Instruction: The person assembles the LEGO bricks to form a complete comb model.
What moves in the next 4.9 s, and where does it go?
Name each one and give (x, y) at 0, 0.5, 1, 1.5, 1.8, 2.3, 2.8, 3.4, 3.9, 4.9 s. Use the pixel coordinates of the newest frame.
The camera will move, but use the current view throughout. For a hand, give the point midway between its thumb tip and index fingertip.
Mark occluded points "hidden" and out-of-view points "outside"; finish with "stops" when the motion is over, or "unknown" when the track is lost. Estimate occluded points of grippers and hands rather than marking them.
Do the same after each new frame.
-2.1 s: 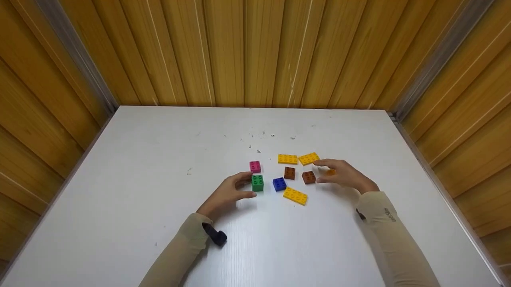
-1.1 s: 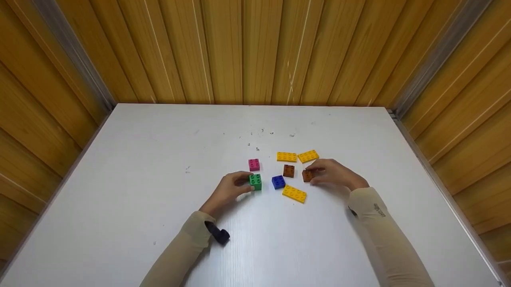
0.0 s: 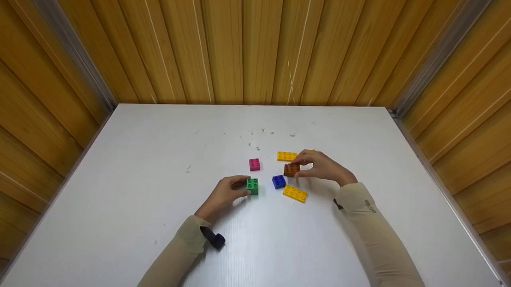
brown square brick: (294, 169) (279, 170) (266, 174) (256, 179) (253, 181) stops
right hand: (297, 173) (282, 173) (269, 178) (260, 183) stops

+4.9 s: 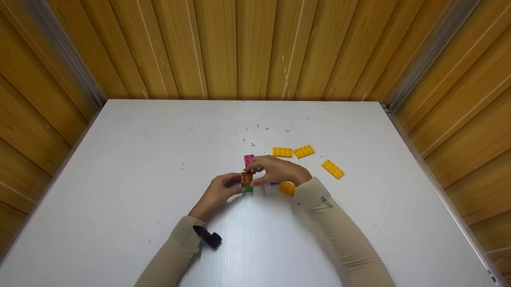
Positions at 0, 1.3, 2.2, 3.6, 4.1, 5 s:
yellow flat plate: (287, 188) (287, 188) (290, 189) (287, 184) (282, 181) (266, 173)
right hand: (253, 183) (284, 176) (292, 191) (290, 188) (284, 185) (269, 179)

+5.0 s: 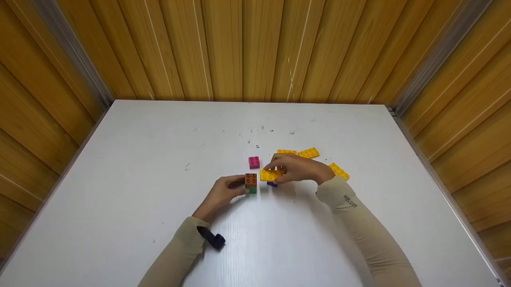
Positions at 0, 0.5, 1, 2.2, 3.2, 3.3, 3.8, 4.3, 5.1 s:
yellow flat plate: (271, 175) (263, 174) (258, 177) stops
right hand: (273, 181) (266, 179) (261, 181) stops

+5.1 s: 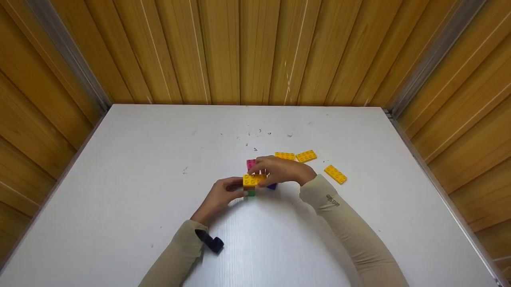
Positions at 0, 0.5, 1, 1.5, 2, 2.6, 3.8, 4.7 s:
brown square brick: hidden hidden (287, 173) (287, 173) (287, 173) (286, 170) (285, 169) (280, 165)
right hand: (258, 185) (259, 183) (267, 174) (280, 167) (287, 168) (287, 171) (286, 173) (281, 167)

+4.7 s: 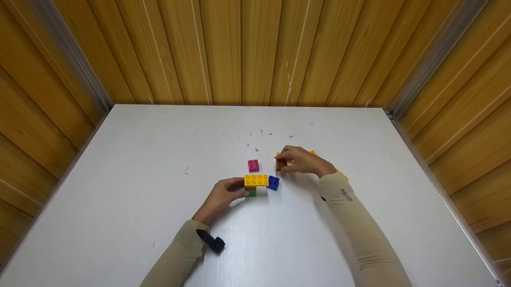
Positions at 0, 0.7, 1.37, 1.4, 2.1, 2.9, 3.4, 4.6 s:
brown square brick: (281, 165) (274, 163) (266, 163) (265, 163) (256, 168) (251, 174) stops
right hand: (282, 168) (275, 166) (267, 166) (267, 166) (258, 171) (254, 179) stops

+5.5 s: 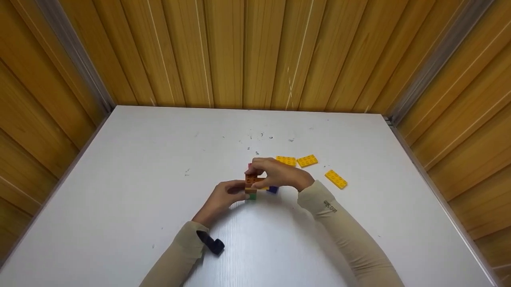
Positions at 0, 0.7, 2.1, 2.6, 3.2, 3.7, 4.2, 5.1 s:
yellow flat plate: (307, 161) (307, 161) (307, 161) (307, 161) (304, 162) (304, 166) (301, 167) (297, 164)
right hand: (255, 186) (258, 182) (293, 164) (304, 164) (307, 167) (305, 170) (301, 172) (298, 168)

